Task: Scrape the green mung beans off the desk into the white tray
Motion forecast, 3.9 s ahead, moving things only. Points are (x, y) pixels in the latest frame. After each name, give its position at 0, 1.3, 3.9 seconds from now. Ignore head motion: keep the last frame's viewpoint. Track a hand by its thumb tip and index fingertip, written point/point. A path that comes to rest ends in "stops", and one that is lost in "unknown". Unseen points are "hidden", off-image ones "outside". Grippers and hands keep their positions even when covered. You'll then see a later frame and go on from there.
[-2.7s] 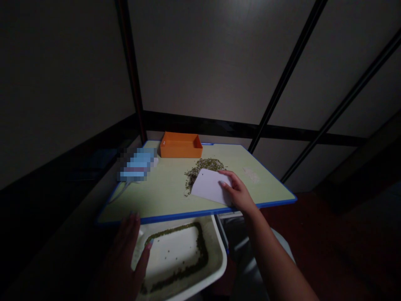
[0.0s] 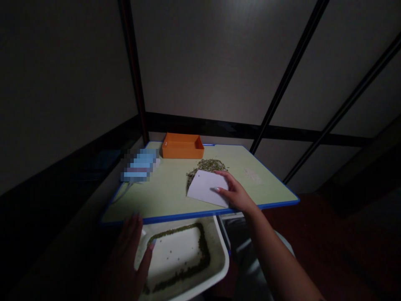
white plastic scraper: (208, 188) (208, 188) (163, 219)
right hand: (215, 189)/(215, 174) (215, 192)/(217, 176) (162, 243)/(158, 220)

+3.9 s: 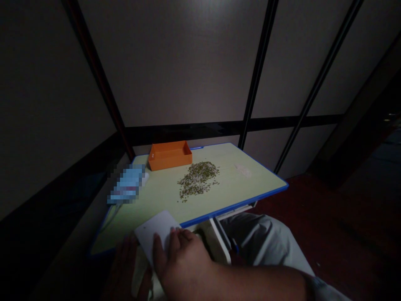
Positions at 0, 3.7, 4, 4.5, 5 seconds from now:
white plastic scraper: (158, 237) (264, 157) (259, 164) (247, 165) (236, 170)
right hand: (160, 263)/(153, 239) (267, 157)/(268, 156) (269, 164)/(271, 162) (255, 161)/(258, 160) (244, 166)/(245, 159)

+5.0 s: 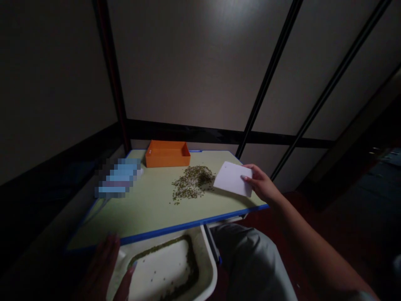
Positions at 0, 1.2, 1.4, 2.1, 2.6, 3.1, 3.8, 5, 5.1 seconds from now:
white plastic scraper: (234, 179) (194, 191) (194, 191) (192, 193) (191, 192) (191, 192) (191, 193) (188, 196) (187, 197)
right hand: (243, 177)/(244, 169) (206, 186)/(201, 178) (205, 186)/(201, 178) (203, 188)/(199, 179) (202, 189)/(198, 179) (202, 189)/(198, 178) (201, 191)/(197, 179) (201, 193)/(194, 179) (200, 193)/(193, 179)

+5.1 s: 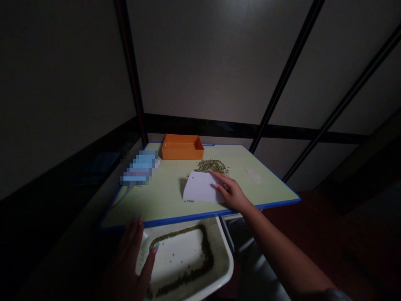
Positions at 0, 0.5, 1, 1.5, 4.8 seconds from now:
white plastic scraper: (202, 187) (197, 187) (195, 195) (195, 196) (211, 177)
right hand: (215, 185)/(208, 171) (208, 185)/(201, 171) (205, 190)/(198, 177) (204, 191)/(198, 177) (218, 180)/(217, 185)

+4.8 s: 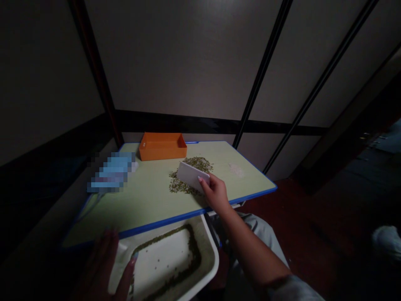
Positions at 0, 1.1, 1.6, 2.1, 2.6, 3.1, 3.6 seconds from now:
white plastic scraper: (194, 176) (221, 183) (212, 193) (198, 200) (222, 189) (222, 189) (219, 192)
right hand: (200, 179)/(200, 185) (231, 177)/(231, 170) (224, 190)/(225, 184) (214, 196)/(214, 188) (234, 186)/(234, 180) (234, 186)/(234, 180) (231, 188)/(231, 182)

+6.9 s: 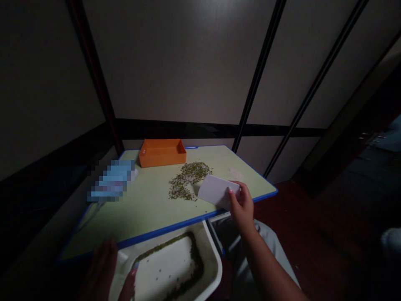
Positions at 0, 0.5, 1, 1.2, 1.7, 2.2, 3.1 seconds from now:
white plastic scraper: (218, 192) (220, 192) (214, 184) (219, 188) (218, 185) (218, 186) (216, 189)
right hand: (230, 189)/(230, 185) (232, 189)/(233, 185) (226, 180)/(223, 174) (229, 182)/(225, 176) (228, 181)/(226, 175) (227, 182)/(225, 176) (226, 184)/(224, 178)

